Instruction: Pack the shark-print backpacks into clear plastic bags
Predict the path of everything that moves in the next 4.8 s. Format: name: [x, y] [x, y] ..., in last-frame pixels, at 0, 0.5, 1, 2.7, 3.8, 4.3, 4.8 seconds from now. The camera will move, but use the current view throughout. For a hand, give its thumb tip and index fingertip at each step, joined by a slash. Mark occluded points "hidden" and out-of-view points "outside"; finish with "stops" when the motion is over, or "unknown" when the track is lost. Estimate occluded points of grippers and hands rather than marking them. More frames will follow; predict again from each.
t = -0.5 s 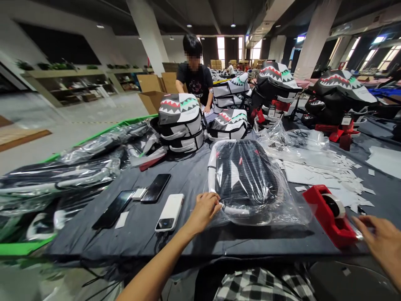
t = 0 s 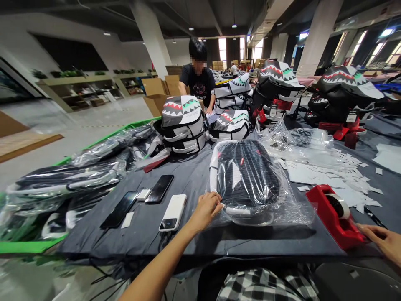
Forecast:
backpack in clear plastic bag: [247, 180] [247, 178] [245, 178] [118, 138] hidden hidden hidden
black and white shark-print backpack: [231, 125] [231, 125] [231, 125] [231, 125] [231, 125] [232, 126] [245, 179]
left hand: [222, 205]/[220, 209] [222, 204]/[218, 209] [223, 204]/[222, 208] [68, 179]/[62, 175] [223, 191]/[226, 184] [226, 146]/[225, 142] [240, 195]/[244, 191]
right hand: [353, 224]/[357, 229] [350, 247]/[359, 265] [226, 206]/[230, 203] [182, 168]/[183, 158] unknown

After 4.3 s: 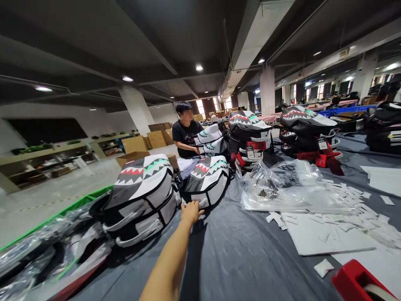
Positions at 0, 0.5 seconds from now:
black and white shark-print backpack: [206, 181] outside
left hand: [202, 210]/[201, 205] outside

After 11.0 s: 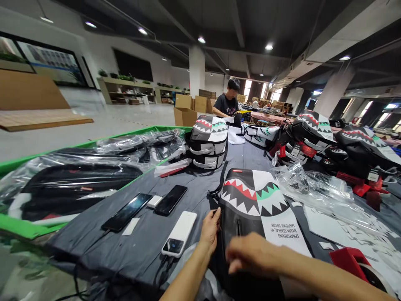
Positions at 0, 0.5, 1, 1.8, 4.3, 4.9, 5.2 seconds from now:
black and white shark-print backpack: [258, 226] [256, 229] [266, 219] [275, 235] [255, 216] [260, 224] [257, 219]
left hand: [221, 206]/[222, 214] [255, 297]/outside [300, 277]/[304, 285] [287, 273]/[278, 265] [206, 178]/[209, 185] [244, 155]/[239, 160] [250, 178]/[247, 174]
right hand: [227, 255]/[224, 249] [222, 202]/[218, 203] [310, 280]/[295, 269] [305, 231]/[303, 233] [221, 187]/[220, 191] [246, 212]/[240, 210] [284, 225]/[282, 228]

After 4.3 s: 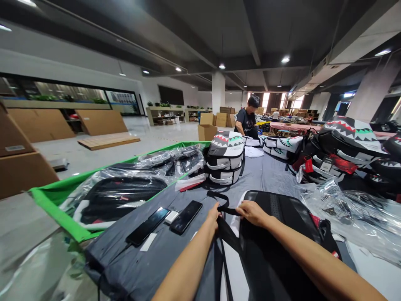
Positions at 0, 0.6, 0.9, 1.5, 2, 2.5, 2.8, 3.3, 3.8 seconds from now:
black and white shark-print backpack: [276, 247] [282, 263] [279, 252] [282, 249] [287, 255] [299, 261] [285, 253] [277, 249] [279, 281]
left hand: [221, 195]/[224, 202] [259, 173]/[255, 177] [269, 197]/[265, 192] [313, 222]/[314, 228] [318, 231]/[326, 229] [329, 226]/[331, 225] [339, 287]/[332, 285] [271, 205]/[260, 198] [262, 225]/[262, 214]
right hand: [236, 206]/[235, 211] [263, 243]/[256, 240] [316, 271]/[315, 276] [318, 214]/[323, 214] [336, 245]/[346, 249] [361, 234]/[354, 226] [306, 203]/[308, 198] [278, 205]/[281, 194] [290, 232]/[288, 221]

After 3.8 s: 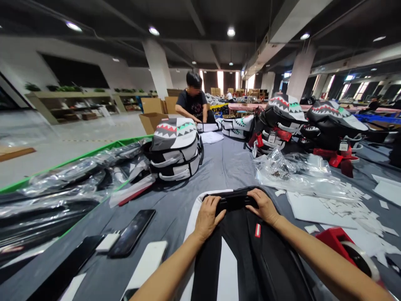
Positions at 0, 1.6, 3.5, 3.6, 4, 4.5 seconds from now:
black and white shark-print backpack: [241, 249] [240, 232] [236, 222] [236, 224] [235, 243] [236, 246]
left hand: [222, 208]/[222, 198] [246, 206]/[235, 193] [234, 196]/[237, 188] [234, 196]/[237, 188] [250, 218]/[250, 222] [251, 262]/[251, 262]

